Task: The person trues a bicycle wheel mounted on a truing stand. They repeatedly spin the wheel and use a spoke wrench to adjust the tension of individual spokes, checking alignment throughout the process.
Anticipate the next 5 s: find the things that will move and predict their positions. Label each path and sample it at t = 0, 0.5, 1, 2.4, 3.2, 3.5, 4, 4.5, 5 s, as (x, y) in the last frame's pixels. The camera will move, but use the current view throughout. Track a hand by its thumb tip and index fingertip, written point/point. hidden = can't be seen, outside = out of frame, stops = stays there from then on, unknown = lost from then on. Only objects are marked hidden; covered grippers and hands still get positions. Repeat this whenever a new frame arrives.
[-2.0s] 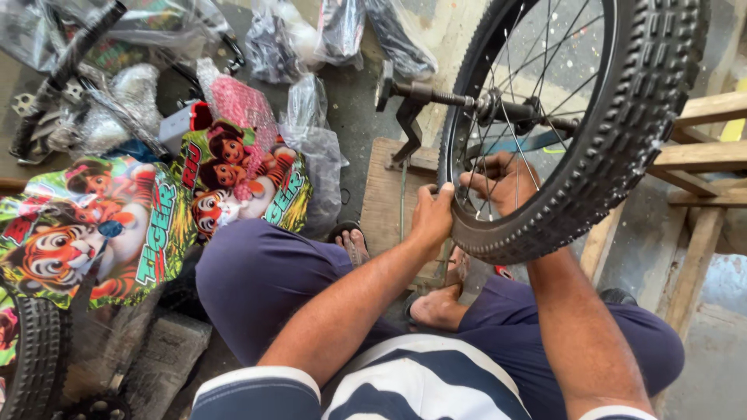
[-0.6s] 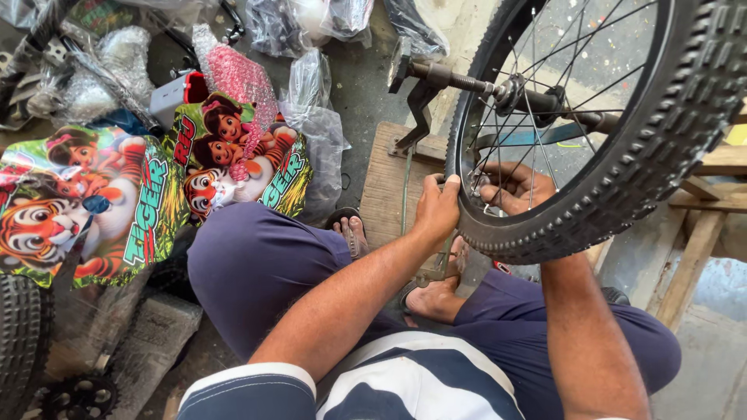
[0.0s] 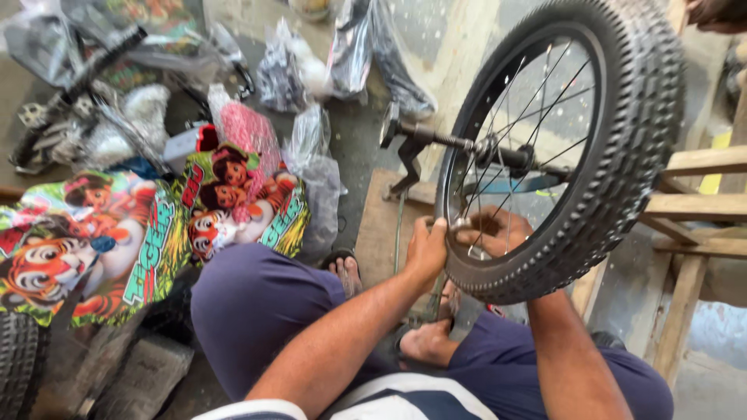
black spoked bicycle wheel with knobby tire: (551, 154) (536, 168) (534, 168) (529, 170) (540, 152) (560, 153) (560, 153) (554, 158) (546, 156)
small round metal spoke wrench: (462, 224) (499, 221) (458, 218) hidden hidden hidden hidden hidden hidden
left hand: (440, 222)/(434, 220) (448, 219)/(431, 217) (451, 230)/(433, 234) (439, 235)/(430, 241) (429, 178)/(379, 161) (444, 165)/(430, 152) (442, 174)/(422, 170) (440, 173)/(418, 168) (439, 171)/(417, 163)
right hand: (458, 238)/(462, 224) (501, 221)/(504, 208) (462, 225)/(456, 203) (445, 229)/(453, 212) (504, 194)/(494, 188) (527, 275)/(523, 262) (683, 273)/(690, 267) (598, 161)/(606, 145) (533, 255)/(538, 234)

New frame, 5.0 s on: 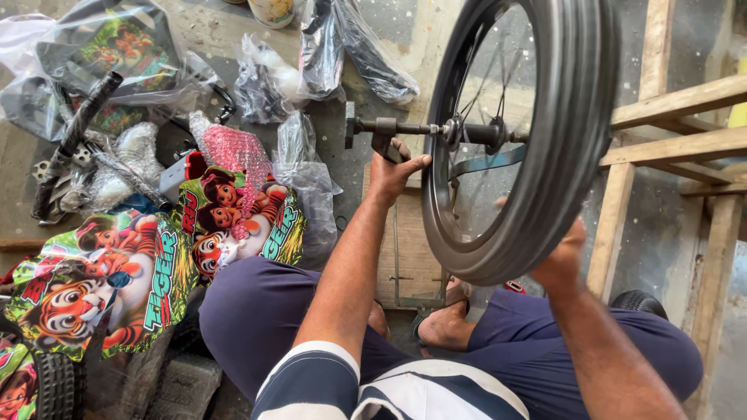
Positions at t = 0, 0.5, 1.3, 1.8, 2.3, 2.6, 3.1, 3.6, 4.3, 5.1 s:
right hand: (521, 233)/(522, 211) (560, 107)/(540, 72) (495, 258)/(490, 248) (404, 384)/(371, 379) (613, 282)/(601, 259) (572, 85)/(559, 84) (478, 237)/(473, 216) (489, 234)/(497, 202) (510, 217)/(469, 205) (442, 276)/(463, 232)

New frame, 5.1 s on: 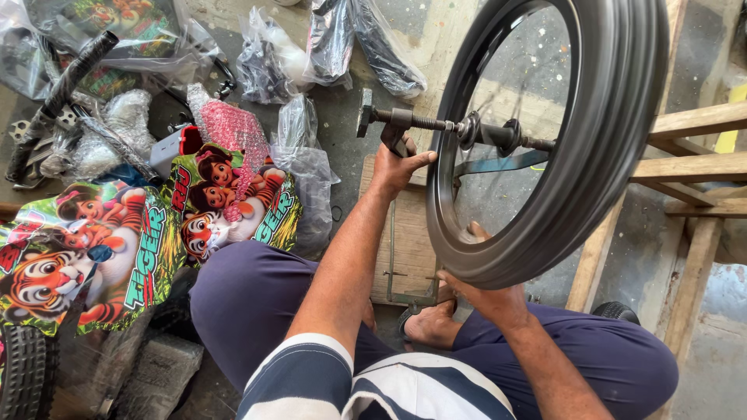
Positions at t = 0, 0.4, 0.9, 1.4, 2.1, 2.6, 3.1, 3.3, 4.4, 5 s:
small round metal spoke wrench: hidden hidden hidden hidden (479, 219) (463, 180) (458, 182) (464, 182) (485, 193) (480, 196)
left hand: (436, 156)/(414, 148) (437, 155)/(414, 148) (437, 155)/(414, 147) (436, 156)/(416, 143) (440, 195)/(421, 202) (445, 205)/(433, 207) stops
right hand: (443, 276)/(467, 234) (437, 282)/(451, 277) (440, 281)/(453, 273) (451, 279)/(453, 269) (491, 209)/(492, 200) (470, 183)/(469, 167) (456, 184)/(458, 166) (465, 185)/(467, 172) (483, 191)/(478, 181) (478, 192)/(478, 181)

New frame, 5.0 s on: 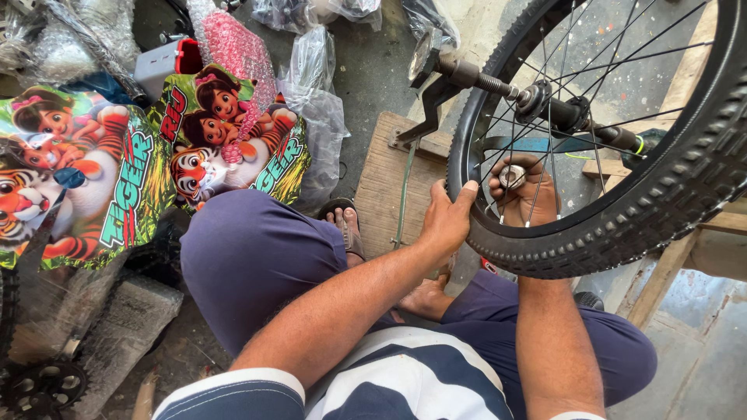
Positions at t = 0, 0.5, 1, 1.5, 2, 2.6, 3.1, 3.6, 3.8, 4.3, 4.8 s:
small round metal spoke wrench: (511, 177) (491, 162) (484, 161) (499, 163) (487, 157) (492, 176) (490, 173) (482, 177) (489, 171) (484, 173) (498, 172)
left hand: (470, 185)/(448, 184) (472, 187)/(450, 184) (470, 188)/(451, 185) (470, 186)/(448, 181) (476, 192)/(461, 188) (470, 178)/(459, 172) (470, 177)/(453, 170) (468, 181)/(451, 175) (466, 181)/(448, 173) (469, 180)/(451, 175) (465, 177)/(442, 173)
right hand: (510, 172)/(512, 161) (496, 164)/(498, 149) (483, 166)/(486, 149) (479, 167)/(494, 156) (493, 157)/(500, 143) (487, 181)/(498, 164) (486, 181)/(501, 164) (487, 178)/(488, 161) (492, 182)/(500, 162) (487, 181)/(496, 161) (505, 169)/(508, 154)

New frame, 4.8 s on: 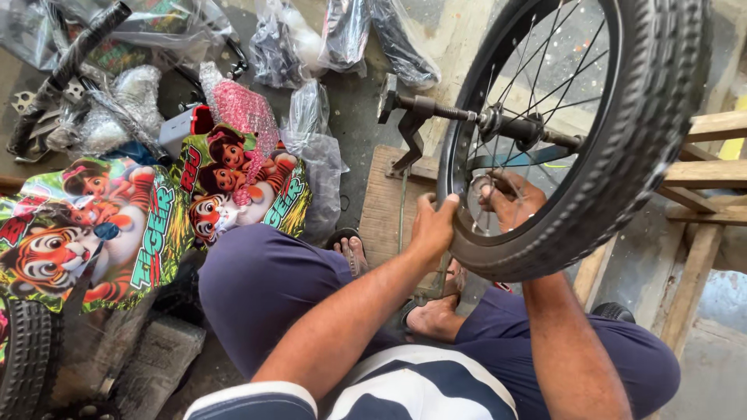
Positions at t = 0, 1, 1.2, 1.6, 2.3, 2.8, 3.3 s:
small round metal spoke wrench: (483, 189) (469, 183) (467, 185) (498, 174) hidden hidden hidden
left hand: (452, 196)/(434, 196) (455, 197)/(439, 193) (456, 198)/(440, 194) (449, 186)/(424, 184) (446, 148)/(425, 141) stops
right hand: (489, 186)/(492, 172) (473, 191)/(477, 174) (470, 195)/(474, 174) (499, 171)/(501, 158) (544, 231)/(544, 219) (602, 151)/(591, 129) (517, 245)/(499, 227)

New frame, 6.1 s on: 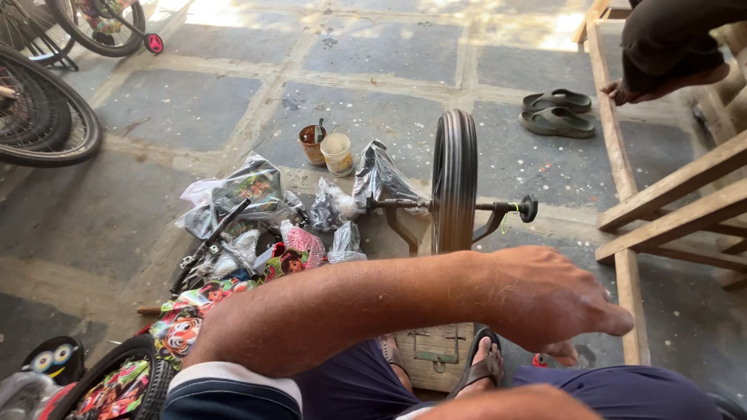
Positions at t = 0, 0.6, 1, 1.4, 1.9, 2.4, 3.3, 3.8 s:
left hand: (572, 370)/(606, 335) (457, 322)/(487, 280) (396, 255)/(384, 240) (419, 239)/(411, 237) (422, 240)/(408, 239) stops
right hand: outside (378, 388)/(363, 378) (438, 344)/(440, 340) (441, 337)/(444, 334) (483, 224)/(481, 216) (464, 169)/(457, 170) (454, 230)/(451, 213) (445, 254)/(439, 240)

